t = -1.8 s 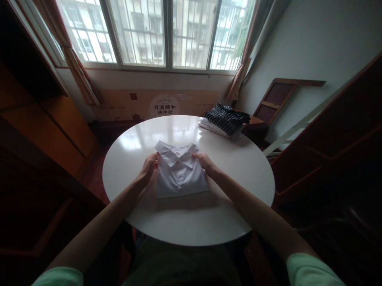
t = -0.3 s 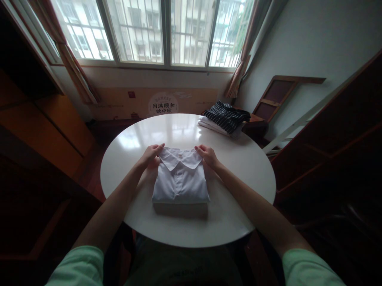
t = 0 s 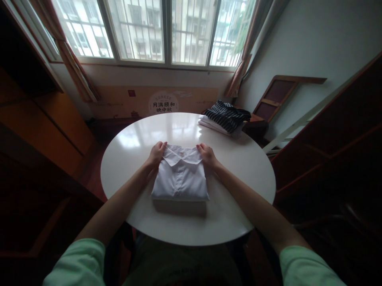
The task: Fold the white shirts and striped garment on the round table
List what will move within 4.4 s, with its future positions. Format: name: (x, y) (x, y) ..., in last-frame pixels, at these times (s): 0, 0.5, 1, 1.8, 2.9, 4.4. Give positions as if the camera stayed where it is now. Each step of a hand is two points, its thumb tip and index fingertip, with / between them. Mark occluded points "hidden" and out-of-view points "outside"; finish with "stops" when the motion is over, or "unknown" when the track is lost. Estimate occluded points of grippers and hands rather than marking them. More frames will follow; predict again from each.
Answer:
white collared shirt: (180, 173) (180, 175) (180, 174) (186, 164) (179, 155) (193, 142)
left hand: (167, 143)/(165, 149) (171, 144)/(170, 139) (179, 152)/(175, 144) (175, 145)/(175, 145) (161, 135)/(166, 135) (171, 144)/(168, 144)
right hand: (196, 145)/(199, 152) (193, 145)/(194, 141) (182, 159)/(183, 150) (197, 145)/(198, 139) (192, 151)/(188, 149) (205, 140)/(207, 138)

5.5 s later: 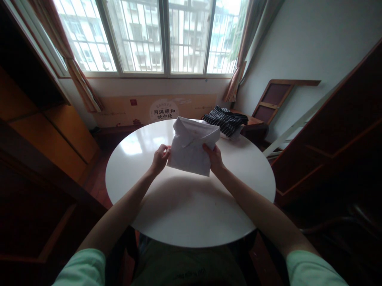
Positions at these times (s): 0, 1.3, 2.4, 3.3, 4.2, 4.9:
white collared shirt: (192, 148) (188, 153) (184, 155) (186, 155) (200, 160) (196, 165)
left hand: (172, 149)/(171, 151) (168, 145)/(168, 147) (162, 144)/(163, 148) (171, 147)/(174, 147) (168, 145)/(181, 154) (172, 155)/(176, 156)
right hand: (204, 145)/(206, 143) (199, 149)/(200, 146) (197, 150)/(197, 147) (199, 149)/(198, 148) (187, 167)/(183, 163) (207, 150)/(210, 154)

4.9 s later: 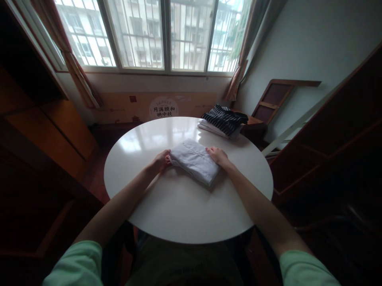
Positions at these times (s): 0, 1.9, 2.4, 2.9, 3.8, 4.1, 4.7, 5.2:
white collared shirt: (195, 163) hidden hidden (225, 117) (232, 126) stops
stack of folded striped and white clothes: (223, 122) (223, 122) (223, 122) (223, 122) (220, 125) (221, 126) (224, 131) (228, 144)
left hand: (171, 153)/(174, 154) (183, 153)/(183, 153) (186, 157)/(186, 158) (188, 161)/(188, 162) (189, 175)/(196, 172) (190, 177)/(197, 173) (191, 176)/(196, 176) (179, 162)/(183, 162)

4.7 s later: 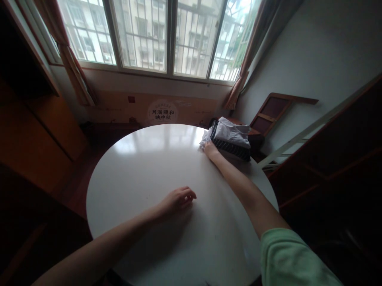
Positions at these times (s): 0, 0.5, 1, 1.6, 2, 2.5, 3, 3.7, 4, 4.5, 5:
stack of folded striped and white clothes: (227, 148) (231, 165) stops
left hand: (190, 203)/(196, 202) (177, 183)/(181, 182) (177, 182)/(176, 170) stops
right hand: (205, 149)/(204, 150) (206, 164)/(204, 158) (182, 187)/(187, 167) (182, 189)/(186, 173) stops

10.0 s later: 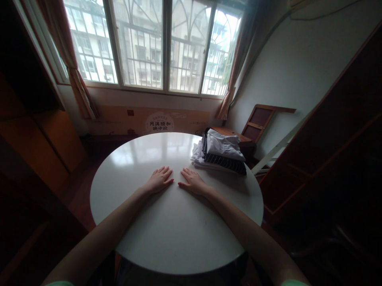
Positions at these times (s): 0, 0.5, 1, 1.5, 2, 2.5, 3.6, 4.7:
white collared shirt: (224, 146) (224, 146) (224, 146) (224, 146) (223, 144) (229, 139) (178, 166) (175, 167)
right hand: (178, 184)/(179, 173) (178, 184)/(180, 173) (178, 184)/(180, 173) (190, 167)/(189, 161) (220, 159)/(225, 152) (238, 155)/(238, 153) (183, 181)/(179, 179) (186, 174)/(180, 165)

